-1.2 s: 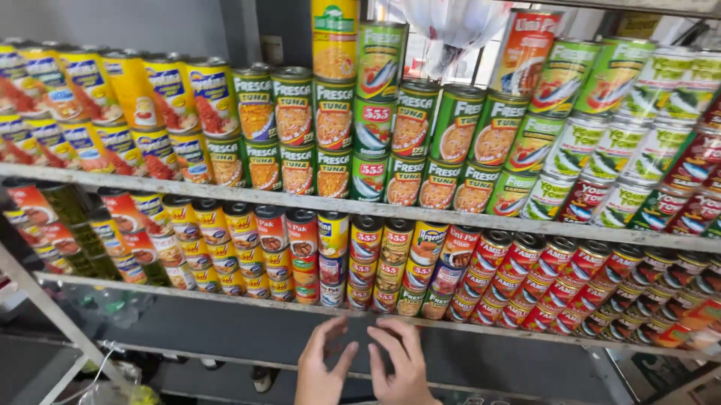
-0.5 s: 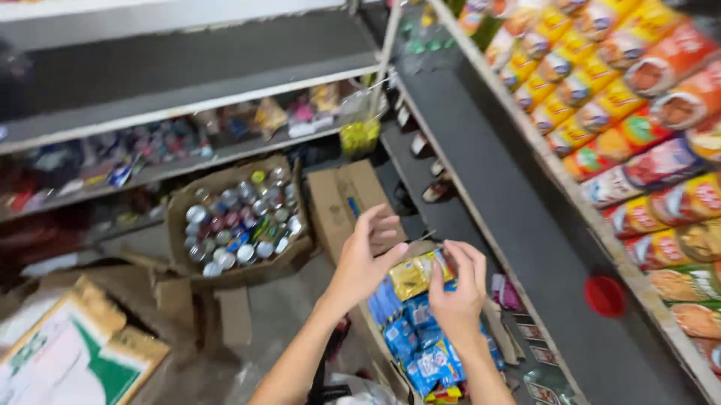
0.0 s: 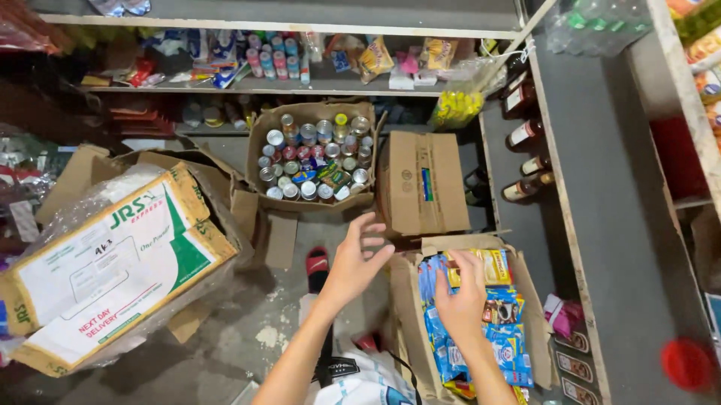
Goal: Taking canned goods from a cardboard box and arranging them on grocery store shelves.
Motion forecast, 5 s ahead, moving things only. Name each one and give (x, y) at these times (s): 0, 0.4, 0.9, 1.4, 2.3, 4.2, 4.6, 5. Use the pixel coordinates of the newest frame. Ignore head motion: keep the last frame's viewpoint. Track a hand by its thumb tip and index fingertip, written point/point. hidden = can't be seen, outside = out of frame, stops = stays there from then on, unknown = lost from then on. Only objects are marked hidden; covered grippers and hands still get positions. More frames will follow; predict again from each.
orange Uni-Pak squid can: hidden hidden (319, 120) (328, 121) (322, 124) outside outside hidden
red-orange Uni-Pak can: hidden hidden hidden hidden (319, 134) hidden hidden (603, 333)
left hand: (392, 250)/(373, 215) (336, 213)/(329, 194) (304, 190)/(297, 179) (320, 163)/(315, 155) (325, 139)/(312, 126) unknown
right hand: (442, 271)/(453, 251) (363, 247)/(362, 235) (342, 222)/(344, 216) (344, 135)/(347, 127) (333, 135)/(341, 126) (614, 372)/(583, 331) outside outside

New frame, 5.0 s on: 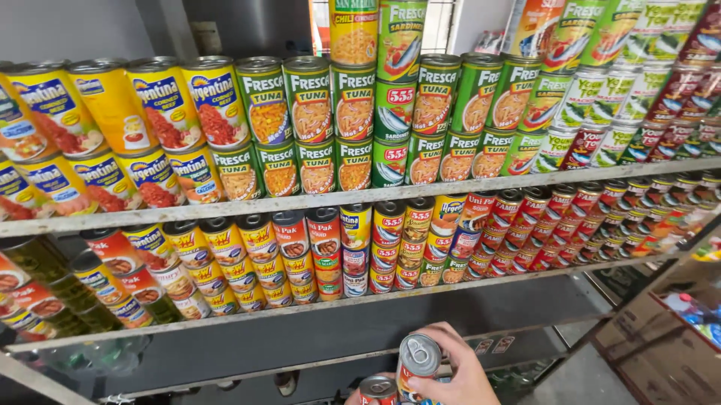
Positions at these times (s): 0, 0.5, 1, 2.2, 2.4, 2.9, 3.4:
orange Uni-Pak squid can: (418, 367) (443, 309) (536, 243) (586, 182) (598, 137) (583, 67) (574, 19)
red-orange Uni-Pak can: (377, 393) (391, 365) (489, 320) (521, 258) (529, 216) (525, 144) (540, 103)
left hand: (375, 392)/(393, 369) (379, 365)/(397, 329) (479, 317)/(475, 276) (509, 232)/(516, 208) (526, 189)/(529, 166) (535, 106)/(533, 85) (574, 61)/(548, 44)
right hand: (415, 378)/(415, 338) (448, 311)/(458, 286) (550, 248)/(556, 227) (593, 230)/(605, 144) (592, 190)/(620, 96) (601, 64)/(597, 18) (577, 17)/outside

